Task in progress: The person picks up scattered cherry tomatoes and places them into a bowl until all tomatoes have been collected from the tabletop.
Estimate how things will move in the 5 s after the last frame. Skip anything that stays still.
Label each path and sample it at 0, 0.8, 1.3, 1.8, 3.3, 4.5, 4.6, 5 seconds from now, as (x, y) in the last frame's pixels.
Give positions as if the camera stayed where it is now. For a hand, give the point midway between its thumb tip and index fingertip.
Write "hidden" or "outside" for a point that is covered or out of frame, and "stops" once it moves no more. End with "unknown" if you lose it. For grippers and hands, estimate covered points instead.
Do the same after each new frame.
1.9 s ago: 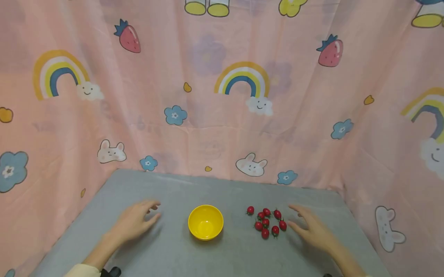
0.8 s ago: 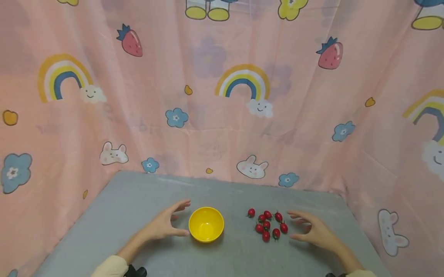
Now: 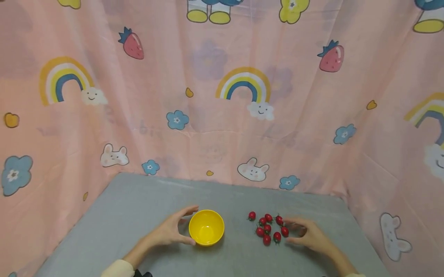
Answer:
red cherry tomato: (285, 232) (285, 230) (286, 226) (288, 225) (245, 207) (210, 227) stops
right hand: (290, 228) (287, 228) (288, 225) (290, 223) (251, 206) (233, 213) (238, 213) (264, 209)

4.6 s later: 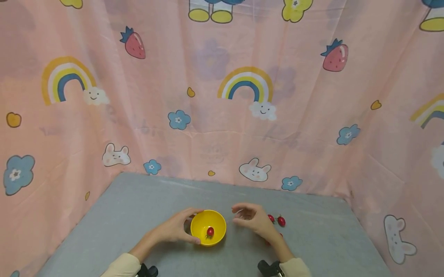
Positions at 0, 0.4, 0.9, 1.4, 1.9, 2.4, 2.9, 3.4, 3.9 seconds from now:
right hand: (239, 213) (266, 209) (290, 215) (288, 216) (284, 218) (285, 218) (291, 219) (292, 219) (285, 217)

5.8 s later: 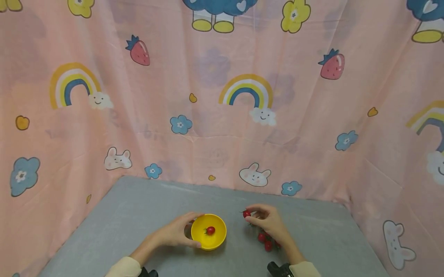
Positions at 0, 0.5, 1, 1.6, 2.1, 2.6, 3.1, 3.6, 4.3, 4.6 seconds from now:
red cherry tomato: (246, 214) (235, 214) (225, 220) (204, 237) stops
right hand: (252, 212) (241, 213) (231, 218) (233, 219) (251, 218) (272, 220) (285, 228) (285, 236) stops

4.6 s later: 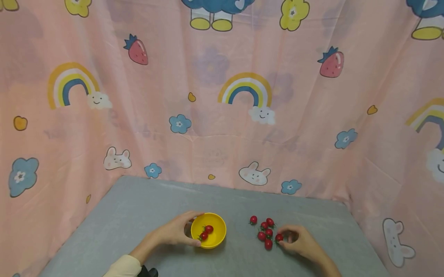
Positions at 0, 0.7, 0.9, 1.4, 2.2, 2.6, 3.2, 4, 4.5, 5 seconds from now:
red cherry tomato: (279, 238) (279, 231) (279, 229) (277, 223) (265, 218) (259, 216) (250, 217) (233, 218) (225, 221) (210, 237)
right hand: (283, 237) (284, 231) (284, 228) (282, 222) (270, 217) (265, 216) (256, 216) (240, 217) (232, 219) (236, 218)

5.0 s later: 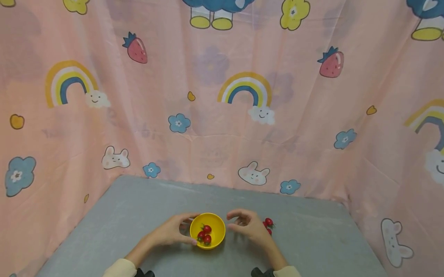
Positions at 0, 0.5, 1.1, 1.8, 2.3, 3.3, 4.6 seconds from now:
red cherry tomato: (268, 222) (268, 222) (268, 222) (268, 222) (268, 222) (270, 221) (273, 215)
right hand: (235, 218) (253, 217) (276, 225) (280, 219) (277, 218) (274, 220) (277, 214)

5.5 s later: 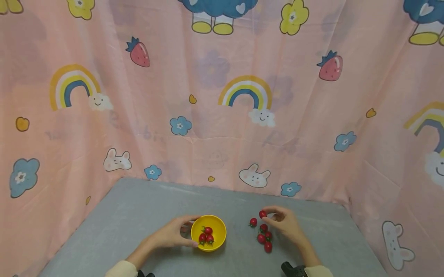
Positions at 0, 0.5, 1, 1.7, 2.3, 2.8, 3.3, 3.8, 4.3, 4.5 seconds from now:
red cherry tomato: (262, 214) (251, 215) (238, 217) (222, 221) (215, 234) stops
right hand: (268, 213) (257, 215) (244, 216) (227, 220) (229, 222) (252, 221) (267, 221) (265, 218) (273, 221) (274, 223)

